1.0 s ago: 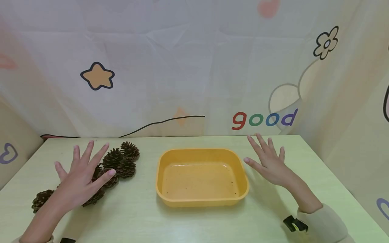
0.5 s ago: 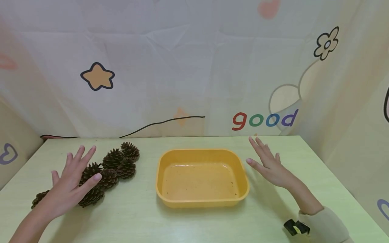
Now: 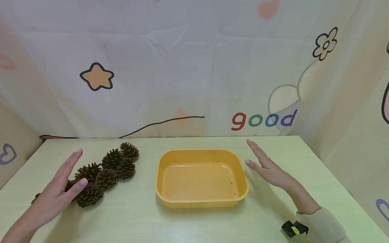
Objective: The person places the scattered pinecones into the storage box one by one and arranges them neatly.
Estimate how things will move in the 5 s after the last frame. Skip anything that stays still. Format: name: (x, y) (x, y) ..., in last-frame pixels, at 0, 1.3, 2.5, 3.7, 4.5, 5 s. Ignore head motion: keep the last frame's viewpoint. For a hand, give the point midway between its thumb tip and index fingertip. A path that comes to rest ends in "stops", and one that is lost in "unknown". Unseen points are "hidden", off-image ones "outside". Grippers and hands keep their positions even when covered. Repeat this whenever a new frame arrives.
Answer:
brown pinecone: (89, 194) (89, 194) (91, 193) (95, 192) (121, 184) (136, 176)
left hand: (94, 162) (94, 177) (101, 183) (103, 183) (129, 177) (143, 168)
right hand: (245, 149) (236, 156) (232, 161) stops

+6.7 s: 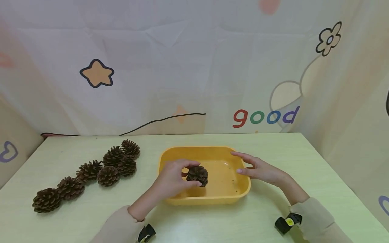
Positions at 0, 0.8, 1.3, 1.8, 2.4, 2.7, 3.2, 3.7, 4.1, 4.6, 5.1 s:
brown pinecone: (198, 176) (221, 184) (229, 183) (232, 184) (232, 185) stops
left hand: (202, 171) (224, 178) (233, 179) (235, 182) (235, 181) (234, 181) (231, 178) (218, 171) (201, 163) (177, 158) (155, 158)

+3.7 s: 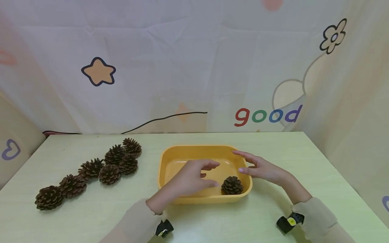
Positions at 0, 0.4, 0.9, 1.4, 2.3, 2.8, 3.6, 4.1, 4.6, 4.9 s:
left hand: (219, 170) (202, 162) (178, 157) (156, 157) (127, 163) (119, 166) (118, 167) (120, 168) stops

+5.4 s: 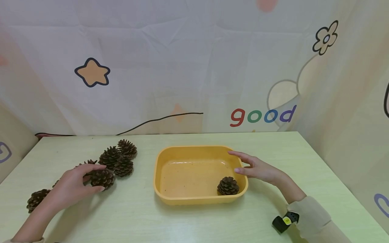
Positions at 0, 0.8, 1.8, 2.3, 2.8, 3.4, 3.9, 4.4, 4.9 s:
brown pinecone: (103, 178) (111, 181) (135, 176) (153, 175) (170, 174) (186, 178) (196, 180) (203, 184) (206, 186)
left hand: (114, 173) (120, 175) (143, 171) (160, 169) (176, 169) (191, 172) (201, 174) (207, 178) (211, 180)

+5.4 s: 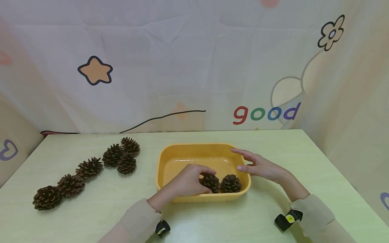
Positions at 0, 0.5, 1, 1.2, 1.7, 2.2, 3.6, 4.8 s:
left hand: (215, 179) (216, 179) (215, 178) (210, 174) (193, 167) (173, 161) (135, 153) (137, 154)

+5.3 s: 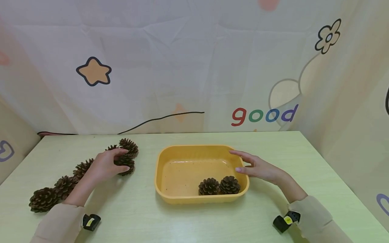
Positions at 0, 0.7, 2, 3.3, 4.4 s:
brown pinecone: (125, 165) (125, 165) (133, 168) (170, 172) (184, 180)
left hand: (136, 156) (136, 159) (142, 161) (176, 166) (191, 173)

